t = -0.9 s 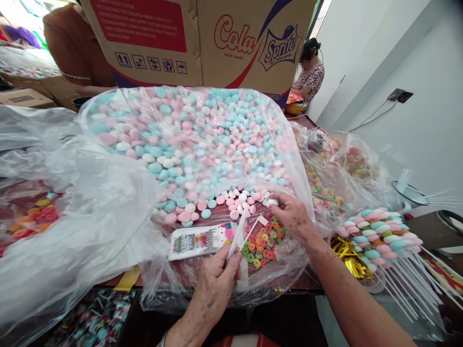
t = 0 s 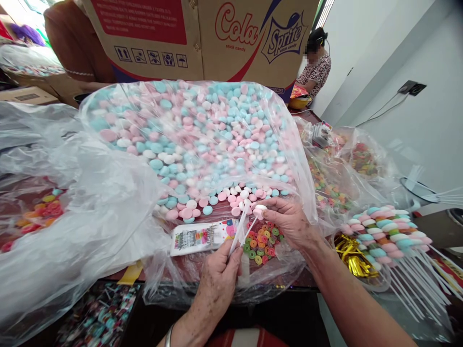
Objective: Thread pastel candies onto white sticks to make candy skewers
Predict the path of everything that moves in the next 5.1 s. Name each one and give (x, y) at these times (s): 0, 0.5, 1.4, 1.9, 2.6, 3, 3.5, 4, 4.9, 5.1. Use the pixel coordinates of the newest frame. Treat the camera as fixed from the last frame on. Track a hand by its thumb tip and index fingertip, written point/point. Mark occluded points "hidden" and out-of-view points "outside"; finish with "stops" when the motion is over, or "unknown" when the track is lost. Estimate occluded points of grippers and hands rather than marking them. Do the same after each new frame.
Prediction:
bunch of white sticks: (238, 230) (239, 231) (228, 229) (229, 229) (225, 227) (226, 227) (227, 227) (238, 231) (234, 233) (231, 234)
white skewer stick: (248, 231) (246, 234) (239, 233) (240, 232) (236, 232) (237, 232) (238, 232) (247, 234) (244, 233) (241, 232)
white round marshmallow: (261, 208) (254, 215) (240, 230) (241, 229) (237, 228) (237, 228) (238, 229) (248, 233) (245, 232) (242, 231)
pink round marshmallow: (258, 214) (252, 220) (238, 236) (238, 236) (235, 235) (235, 235) (236, 235) (245, 240) (242, 238) (240, 238)
red gummy ring: hidden hidden hidden hidden hidden hidden hidden (261, 212) (247, 226) (244, 223)
right hand: (261, 213)/(258, 205) (256, 220)/(251, 210) (271, 218)/(263, 221) (268, 214)/(264, 217) (262, 215)/(256, 218) (255, 224)/(252, 227) (252, 232)/(249, 239) (261, 215)/(261, 211) (264, 224)/(255, 217) (275, 214)/(267, 212)

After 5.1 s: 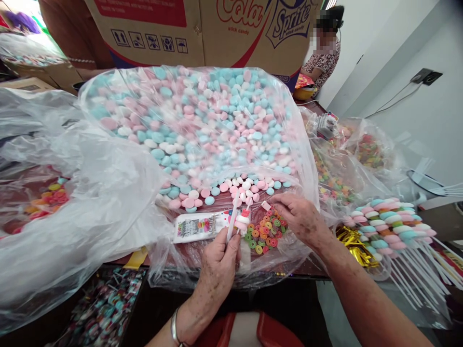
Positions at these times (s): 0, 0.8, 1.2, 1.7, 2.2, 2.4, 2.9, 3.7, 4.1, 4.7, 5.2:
cylindrical pastel marshmallow: (265, 205) (268, 197) (273, 195) (264, 203) stops
right hand: (276, 204)/(268, 203) (270, 200)/(267, 190) (275, 198)/(271, 194) (269, 196)/(261, 193) (274, 200)/(268, 201) (275, 197)/(270, 200) (275, 205)/(270, 209) (251, 200)/(247, 202) (251, 209)/(245, 209) (256, 200)/(253, 193) (257, 204)/(257, 197)

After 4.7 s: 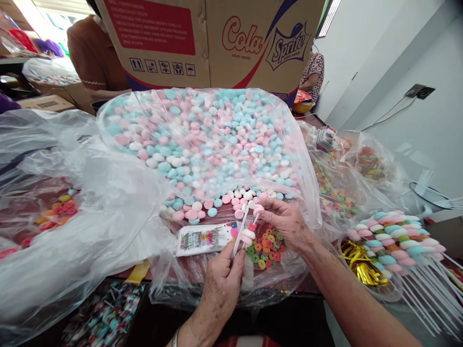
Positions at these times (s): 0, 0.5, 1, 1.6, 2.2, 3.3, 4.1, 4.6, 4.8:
bunch of white sticks: (239, 233) (243, 234) (244, 237) (238, 234) (229, 231) (246, 234) (230, 232) (228, 230) (227, 229)
white skewer stick: (249, 234) (251, 234) (252, 236) (247, 236) (239, 236) (252, 238) (241, 236) (240, 235) (239, 234)
white round marshmallow: (249, 234) (251, 234) (252, 236) (247, 236) (239, 235) (251, 239) (241, 238) stops
pink round marshmallow: (246, 240) (248, 240) (250, 242) (245, 242) (237, 241) (249, 245) (239, 244) stops
red gummy ring: (252, 227) (253, 228) (254, 229) (249, 229) (240, 229) (254, 234) (241, 232) stops
pink round marshmallow: (258, 209) (261, 210) (259, 214) (252, 223) (244, 220) (258, 228) (246, 226) (243, 224) (243, 223)
yellow-green gummy ring: hidden hidden hidden hidden hidden (262, 220) (248, 218) (245, 216) (244, 215)
right hand: (259, 213)/(256, 205) (260, 217)/(261, 209) (262, 216)/(257, 213) (256, 226)/(249, 220) (258, 240)/(252, 241) (269, 224)/(262, 217) (273, 200)/(264, 196) (254, 207)/(251, 205) (252, 207)/(245, 205)

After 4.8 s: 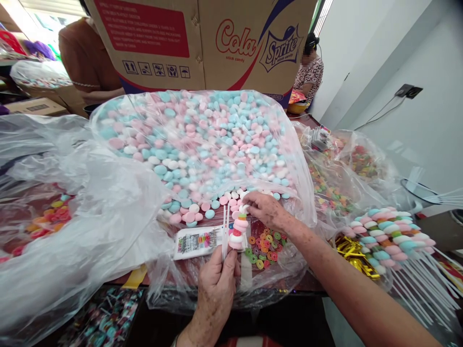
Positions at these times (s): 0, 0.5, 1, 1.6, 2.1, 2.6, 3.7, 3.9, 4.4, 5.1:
bunch of white sticks: (225, 231) (230, 235) (233, 235) (239, 234) (240, 235) (240, 234) (233, 232) stops
white skewer stick: (237, 235) (240, 237) (243, 237) (247, 238) (249, 238) (248, 237) (246, 239) (254, 234) (419, 208) hidden
white round marshmallow: (236, 238) (238, 240) (241, 241) (246, 241) (248, 241) (246, 242) (244, 244) (253, 239) hidden hidden
pink round marshmallow: (235, 245) (238, 247) (239, 247) (244, 247) (245, 247) (244, 247) (243, 249) (251, 244) hidden hidden
red gummy ring: (237, 232) (240, 235) (243, 235) (248, 236) (249, 236) (248, 236) (246, 238) (254, 233) hidden hidden
pink round marshmallow: (240, 225) (243, 226) (246, 227) (252, 229) (253, 229) (251, 229) (248, 232) (256, 227) hidden hidden
yellow-green gummy ring: (242, 217) (245, 218) (249, 219) (254, 222) (256, 223) (254, 221) (250, 227) (259, 221) hidden hidden
white round marshmallow: (245, 209) (242, 209) (254, 209) (259, 214) (262, 214) (259, 214) (251, 222) (261, 215) hidden hidden
left hand: (236, 251)/(239, 261) (235, 252)/(240, 264) (237, 253)/(241, 266) (243, 253)/(245, 267) (242, 254)/(246, 264) (242, 253)/(245, 263) (247, 255)/(241, 262) (247, 253)/(240, 256) unknown
right hand: (249, 208)/(243, 206) (249, 220)/(240, 218) (252, 213)/(250, 205) (263, 218)/(255, 206) (262, 216)/(263, 209) (261, 219)/(257, 209) (255, 237)/(248, 220) (263, 225)/(263, 206) (438, 206)/(418, 187) (389, 201)/(377, 194)

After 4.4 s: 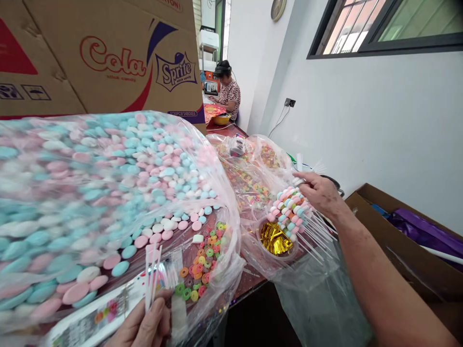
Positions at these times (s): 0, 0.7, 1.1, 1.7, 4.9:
bunch of white sticks: (149, 287) (149, 287) (193, 263) (256, 228) hidden
right hand: (301, 187)/(291, 176) (279, 192)/(273, 188) unknown

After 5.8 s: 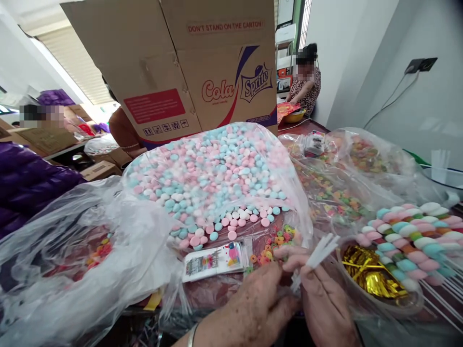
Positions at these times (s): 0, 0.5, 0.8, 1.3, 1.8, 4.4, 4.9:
bunch of white sticks: (316, 257) (269, 247) (271, 253) (277, 262) (214, 253) hidden (232, 257)
left hand: (302, 304)/(310, 273) (276, 273)/(288, 291) (273, 276)/(279, 295) (279, 292)/(285, 314) (225, 264)/(233, 261) unknown
right hand: (306, 268)/(287, 271) (265, 260)/(251, 252) (273, 273)/(260, 256) (282, 281)/(271, 266) (297, 256)/(289, 242) (242, 207)/(231, 203) (251, 211)/(252, 205)

